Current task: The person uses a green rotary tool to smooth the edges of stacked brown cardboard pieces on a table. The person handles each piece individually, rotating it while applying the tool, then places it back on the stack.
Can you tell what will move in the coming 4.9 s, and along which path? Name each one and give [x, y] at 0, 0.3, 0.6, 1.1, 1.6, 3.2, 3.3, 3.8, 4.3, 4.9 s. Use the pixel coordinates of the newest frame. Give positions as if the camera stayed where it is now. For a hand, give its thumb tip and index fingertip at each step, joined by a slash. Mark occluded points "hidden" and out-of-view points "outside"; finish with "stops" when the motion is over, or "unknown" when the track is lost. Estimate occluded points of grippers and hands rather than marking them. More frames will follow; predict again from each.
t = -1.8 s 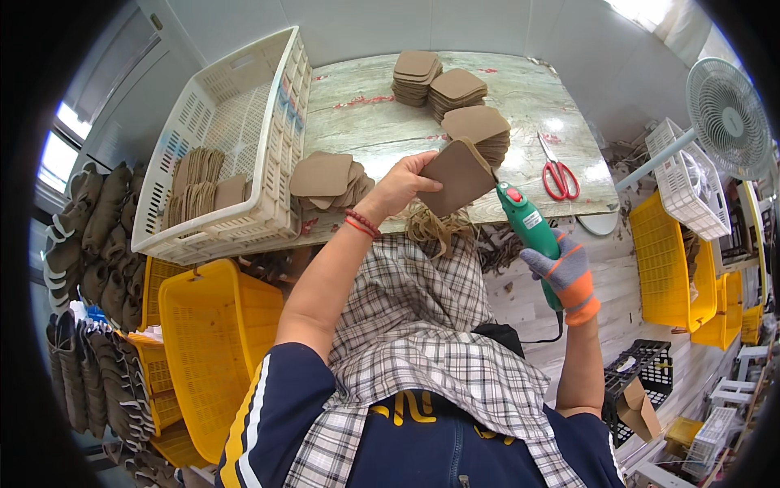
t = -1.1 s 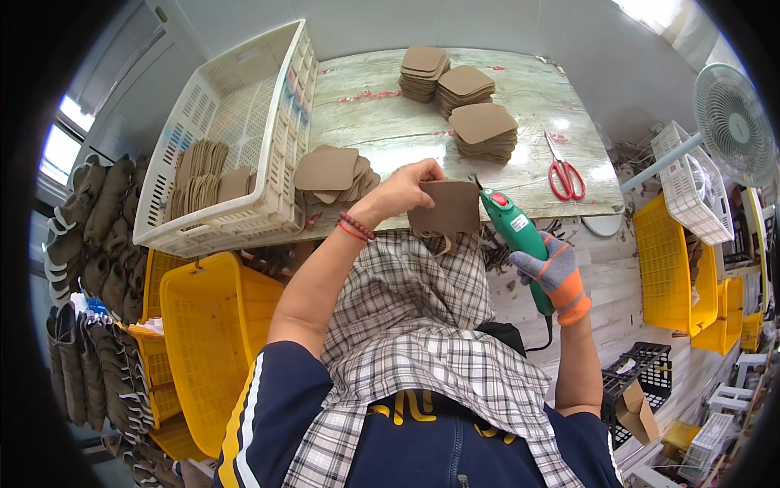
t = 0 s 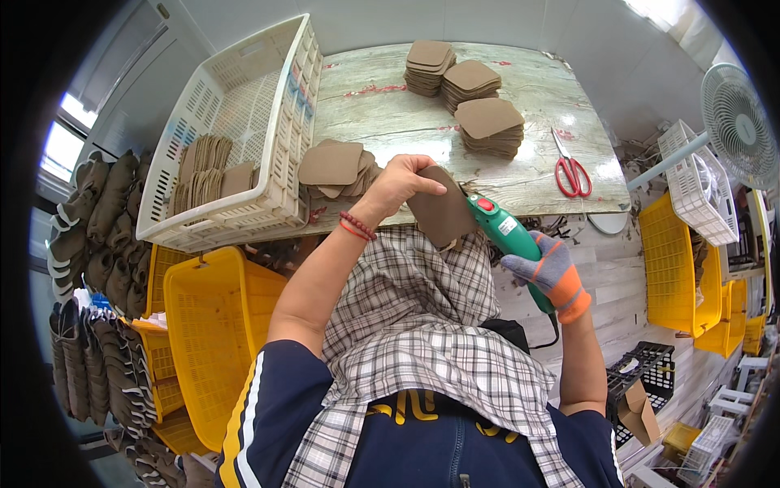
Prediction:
green electric cutting tool: [507, 234] [502, 228] [492, 215] [530, 233] [527, 234] [489, 213] [489, 212] [531, 219] [535, 223] [522, 200]
brown rounded cardboard piece: [440, 207] [441, 215] [442, 223] [331, 148] [325, 158] [325, 158] [325, 158] hidden hidden hidden
brown rounded cardboard piece: [489, 117] [489, 117] [489, 117] [489, 117] [489, 117] [423, 189] [416, 192] [328, 162] stops
brown rounded cardboard piece: hidden hidden hidden hidden hidden [488, 115] [488, 115] [488, 115] [493, 111] [453, 111]
left hand: [443, 190]/[442, 179] [444, 201]/[444, 188] [446, 206]/[454, 184] [321, 117]/[313, 99] [472, 107]/[455, 91] [426, 169]/[423, 163] [425, 172]/[422, 166] [446, 114]/[435, 103] [480, 124]/[465, 112] [452, 122]/[446, 111]
right hand: [504, 263]/[512, 249] [499, 257]/[506, 244] [491, 245]/[500, 233] [524, 257]/[530, 252] [520, 255]/[528, 249] [480, 250]/[499, 224] [481, 249]/[499, 224] [519, 240]/[532, 231] [523, 240]/[534, 234] [509, 226]/[523, 217]

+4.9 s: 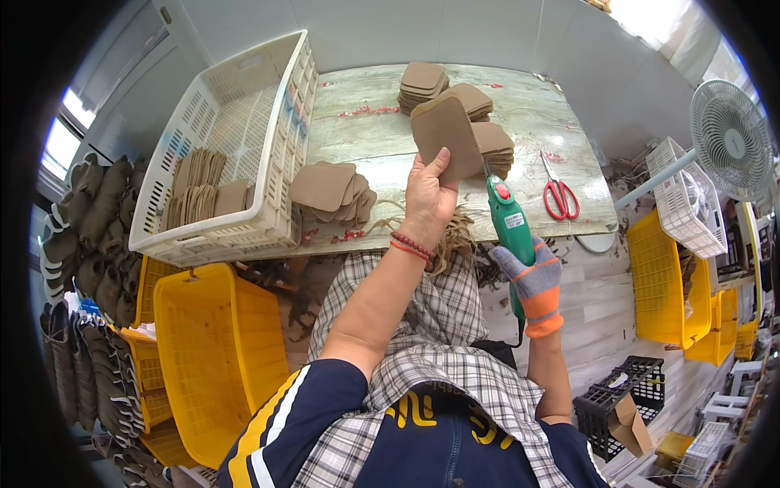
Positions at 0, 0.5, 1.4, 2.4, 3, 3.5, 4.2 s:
green electric cutting tool: [511, 226] [524, 216] [524, 252] [516, 260] [503, 264] [498, 255] [500, 246]
brown rounded cardboard piece: [446, 139] [471, 165] [460, 204] [442, 214] [438, 225] [440, 240] [417, 176]
left hand: [444, 149]/[439, 137] [472, 175]/[470, 155] [448, 211]/[460, 188] [434, 199]/[431, 190] [438, 204]/[436, 196] [446, 226]/[447, 215] [391, 171]/[388, 165]
right hand: [497, 251]/[511, 242] [507, 240]/[519, 234] [513, 278]/[529, 260] [508, 284]/[516, 274] [496, 291]/[506, 275] [492, 285]/[501, 268] [490, 274]/[502, 261]

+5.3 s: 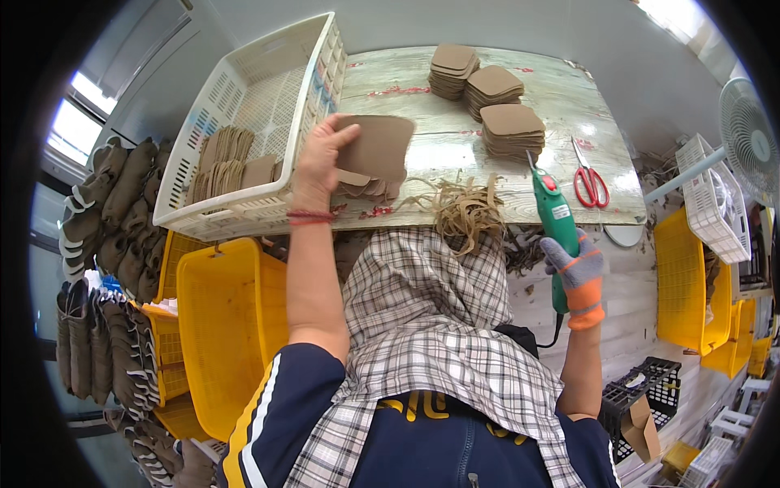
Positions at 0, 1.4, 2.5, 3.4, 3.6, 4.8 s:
green electric cutting tool: [557, 220] [541, 212] [563, 200] [543, 229] [544, 229] [521, 242]
brown rounded cardboard piece: [374, 146] [350, 162] stops
brown rounded cardboard piece: [512, 118] [479, 123] [508, 162] [488, 195] [485, 199] [461, 207]
left hand: [358, 127]/[362, 118] [476, 131]/[470, 119] [508, 173]/[505, 150] [479, 204]/[489, 184] [473, 207]/[486, 190] [462, 190]/[464, 168]
right hand: [544, 241]/[554, 235] [528, 235]/[541, 232] [547, 222]/[556, 218] [530, 257]/[547, 243] [534, 256]/[545, 244] [513, 269]/[523, 253]

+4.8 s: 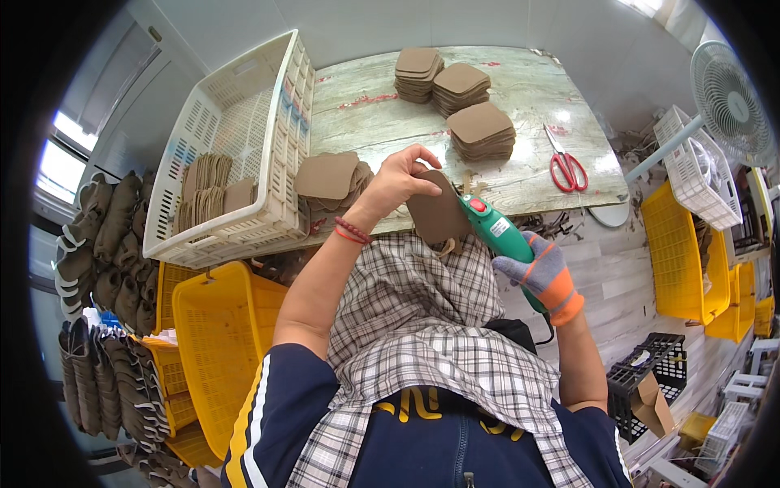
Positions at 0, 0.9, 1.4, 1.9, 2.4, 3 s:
green electric cutting tool: [501, 235] [517, 226] [507, 224] [508, 223] [514, 219] [522, 219]
brown rounded cardboard piece: [438, 207] [433, 188] [420, 159] [430, 167] [431, 166] [333, 172]
left hand: [437, 191]/[438, 168] [422, 172]/[423, 162] [393, 162]/[394, 151] [407, 165]/[401, 156] [407, 167]/[403, 158] [306, 153]/[306, 144]
right hand: [496, 263]/[505, 246] [508, 252]/[520, 242] [498, 252]/[509, 240] [498, 253]/[512, 237] [505, 247]/[517, 235] [514, 243]/[523, 234]

